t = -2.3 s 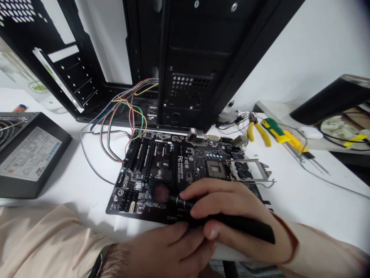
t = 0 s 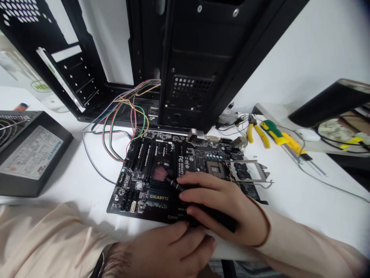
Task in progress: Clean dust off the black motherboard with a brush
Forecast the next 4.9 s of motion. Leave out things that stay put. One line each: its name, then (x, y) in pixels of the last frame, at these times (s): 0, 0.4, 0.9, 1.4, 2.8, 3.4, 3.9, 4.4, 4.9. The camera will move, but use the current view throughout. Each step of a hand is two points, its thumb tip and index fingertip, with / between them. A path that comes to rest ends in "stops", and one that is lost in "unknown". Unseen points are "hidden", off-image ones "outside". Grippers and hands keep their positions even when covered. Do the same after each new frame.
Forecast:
black-handled makeup brush: (196, 199) (196, 199) (196, 193) (195, 207) (181, 184) (181, 185) (184, 179) (187, 180) (197, 179)
left hand: (202, 266)/(206, 250) (202, 267)/(207, 248) (202, 265)/(205, 249) (200, 264)/(207, 246) (201, 269)/(203, 250) (202, 267)/(204, 251) (200, 268)/(202, 251) (201, 270)/(200, 253) (200, 270)/(197, 255)
right hand: (193, 208)/(181, 203) (191, 206)/(180, 199) (192, 204)/(181, 198) (192, 213)/(181, 208) (181, 192)/(167, 184) (179, 190)/(165, 183) (184, 186)/(168, 179) (186, 184)/(173, 179) (194, 182)/(182, 177)

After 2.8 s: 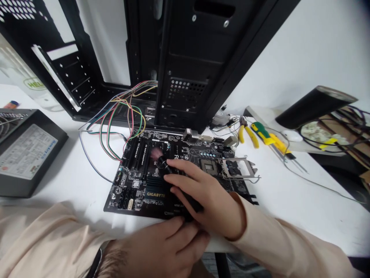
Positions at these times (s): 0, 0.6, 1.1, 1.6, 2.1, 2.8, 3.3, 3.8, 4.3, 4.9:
black-handled makeup brush: (177, 181) (177, 182) (180, 177) (183, 178) (192, 176) (196, 197) (200, 206) (211, 195) (200, 193) (194, 186)
right hand: (177, 189)/(164, 182) (175, 188)/(161, 181) (180, 183)/(164, 177) (182, 181)/(169, 177) (189, 179)/(178, 175) (189, 196)/(179, 197) (190, 203)/(180, 198) (196, 195)/(187, 188) (193, 192)/(186, 191) (187, 186)/(179, 184)

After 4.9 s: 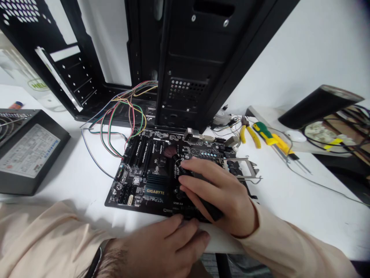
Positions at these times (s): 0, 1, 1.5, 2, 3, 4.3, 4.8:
black-handled makeup brush: (193, 185) (191, 183) (193, 176) (205, 171) (217, 184) (287, 147) (279, 170)
left hand: (197, 262)/(196, 246) (194, 264)/(192, 250) (196, 263)/(194, 248) (193, 265)/(190, 251) (196, 263)/(193, 249) (196, 258)/(198, 246) (193, 253)/(202, 243)
right hand: (187, 185)/(179, 183) (188, 182)/(177, 183) (193, 178)/(182, 177) (198, 171)/(189, 171) (201, 183)/(195, 185) (270, 134)/(291, 143) (252, 160)/(248, 171)

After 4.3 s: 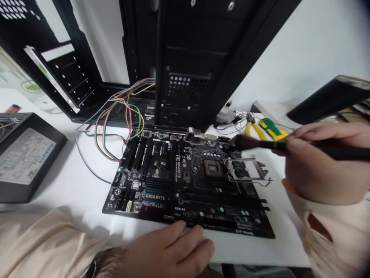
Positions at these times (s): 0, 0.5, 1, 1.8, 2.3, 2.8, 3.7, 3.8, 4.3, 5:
black-handled makeup brush: (304, 148) (294, 174) (300, 179) (300, 183) (303, 192) (305, 201) (299, 206) (299, 207) (300, 210) (300, 215)
left hand: (201, 271)/(203, 255) (198, 263)/(207, 251) stops
right hand: (284, 133)/(309, 143) (262, 162)/(257, 174) (275, 162)/(265, 172) (265, 175)/(260, 183) unknown

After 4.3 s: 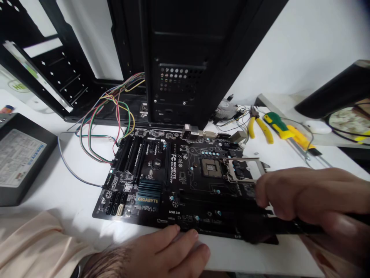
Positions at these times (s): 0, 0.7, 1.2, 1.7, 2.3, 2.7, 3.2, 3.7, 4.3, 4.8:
black-handled makeup brush: (303, 222) (303, 227) (299, 224) (307, 234) (304, 235) (304, 233) (302, 222) (310, 185) (316, 155) (308, 158)
left hand: (192, 267)/(201, 255) (191, 266)/(200, 255) (194, 266)/(201, 255) (197, 267)/(200, 258) (202, 266)/(199, 247) (203, 266)/(198, 245) (200, 267)/(197, 256) (199, 267)/(195, 255) (198, 269)/(194, 260) (198, 269)/(194, 255)

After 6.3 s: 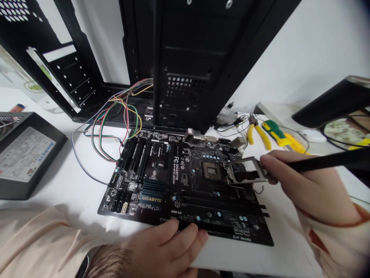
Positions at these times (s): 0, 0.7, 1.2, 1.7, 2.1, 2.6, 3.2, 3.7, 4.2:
black-handled makeup brush: (301, 166) (289, 169) (296, 170) (306, 171) (230, 173) (262, 178) (262, 163) (242, 173) (236, 168)
left hand: (197, 269)/(193, 260) (198, 267)/(194, 256) (199, 266)/(195, 252) (194, 271)/(192, 261) (191, 265)/(196, 260) (196, 266)/(191, 258) (197, 265)/(192, 258) (196, 269)/(190, 260) (195, 268)/(189, 260)
right hand: (257, 156)/(269, 177) (248, 161)/(272, 184) unknown

